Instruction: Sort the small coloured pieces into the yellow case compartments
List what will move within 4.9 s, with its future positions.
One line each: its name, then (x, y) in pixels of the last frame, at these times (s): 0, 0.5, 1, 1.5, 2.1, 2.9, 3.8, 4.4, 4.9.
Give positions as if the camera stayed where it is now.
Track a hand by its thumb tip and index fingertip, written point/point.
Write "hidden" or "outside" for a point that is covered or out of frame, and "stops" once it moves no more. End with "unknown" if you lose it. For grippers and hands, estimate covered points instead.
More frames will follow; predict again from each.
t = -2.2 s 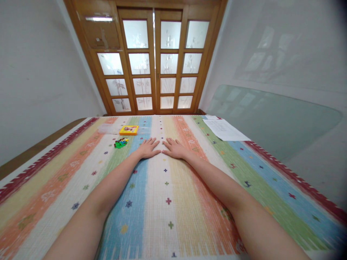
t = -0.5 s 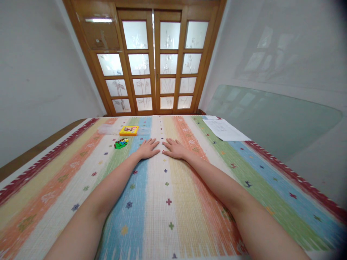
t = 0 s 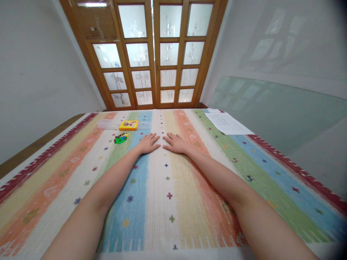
right hand: (163, 147)/(163, 137) (162, 147)/(163, 137) (162, 147)/(163, 137) (163, 148)/(163, 137) (163, 148)/(163, 137) (163, 147)/(163, 137) (163, 147)/(163, 138) (167, 136)/(166, 137) (150, 131)/(150, 125)

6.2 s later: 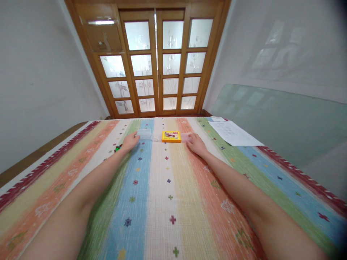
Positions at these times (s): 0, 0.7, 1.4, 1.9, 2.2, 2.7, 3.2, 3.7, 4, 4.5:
pile of small coloured pieces: (118, 149) (118, 149) (118, 149) (125, 149) (135, 147) (158, 151) (167, 152) (165, 152) (165, 155) (165, 155)
small clear plastic box: (185, 137) (185, 137) (185, 137) (185, 137) (185, 137) (185, 137) (185, 137) (186, 136) (185, 135) (166, 142)
small clear plastic box: (145, 132) (144, 131) (131, 135) stops
left hand: (139, 136)/(138, 133) (142, 136)/(143, 130) (131, 140)/(131, 132) (123, 144)/(123, 143) (138, 147)/(139, 144) (161, 155)/(163, 147) (171, 154)/(173, 151) (169, 154)/(170, 149) (168, 152)/(169, 145) (168, 148)/(165, 135)
right hand: (189, 141)/(189, 136) (189, 142)/(188, 136) (189, 142)/(189, 136) (189, 141)/(189, 136) (190, 141)/(189, 136) (190, 141)/(189, 136) (189, 141)/(188, 134) (189, 141)/(190, 134) (186, 139)/(187, 131) (171, 148)/(168, 141)

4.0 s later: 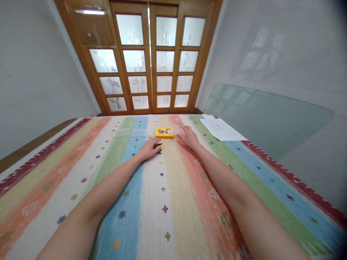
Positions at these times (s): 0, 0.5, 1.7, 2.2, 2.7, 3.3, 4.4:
small clear plastic box: (178, 131) (159, 137) (160, 134) (180, 133) (179, 129) stops
left hand: (161, 148)/(163, 141) (161, 143)/(158, 131) (159, 141)/(153, 128) (157, 144)/(158, 138) (159, 146)/(160, 139) (160, 146)/(161, 139) (161, 147)/(162, 142)
right hand: (179, 135)/(180, 127) (164, 143)/(161, 136) (166, 141)/(164, 142) (185, 137)/(185, 137) (175, 136)/(174, 136) (167, 137)/(164, 132) (173, 126)/(171, 127)

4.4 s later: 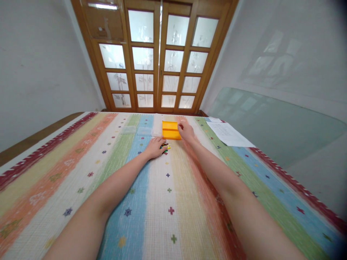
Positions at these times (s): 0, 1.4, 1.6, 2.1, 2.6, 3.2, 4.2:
small clear plastic box: (157, 132) (157, 132) (157, 133) (165, 137) (170, 135) (166, 134) (161, 133)
left hand: (167, 147)/(168, 142) (155, 138)/(157, 130) (155, 137)/(156, 130) (166, 139)/(166, 129) (167, 141)/(167, 129) (157, 140)/(162, 131) (153, 138)/(154, 135)
right hand: (180, 127)/(178, 127) (182, 137)/(182, 138) (181, 136)/(180, 137) (171, 139)/(167, 136) (174, 136)/(171, 135) (178, 132)/(175, 130) (175, 138)/(172, 137)

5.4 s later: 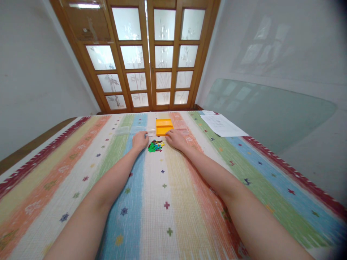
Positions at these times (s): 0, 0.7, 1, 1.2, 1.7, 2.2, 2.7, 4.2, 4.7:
small clear plastic box: (137, 129) (138, 131) (137, 132) (138, 131) (159, 132) (164, 134) (164, 134) (138, 129) (138, 130)
left hand: (147, 136)/(148, 134) (141, 135)/(141, 130) (140, 137)/(140, 129) (139, 134)/(138, 127) (160, 137)/(159, 128) (163, 137)/(163, 132) (161, 135)/(163, 132) (134, 126)/(135, 126) (128, 129)/(127, 130)
right hand: (167, 137)/(166, 136) (167, 137)/(166, 138) (167, 137)/(166, 137) (167, 137)/(166, 137) (163, 135)/(162, 128) (163, 134)/(164, 132) (163, 134)/(165, 133) (162, 136)/(162, 128) (164, 136)/(162, 129)

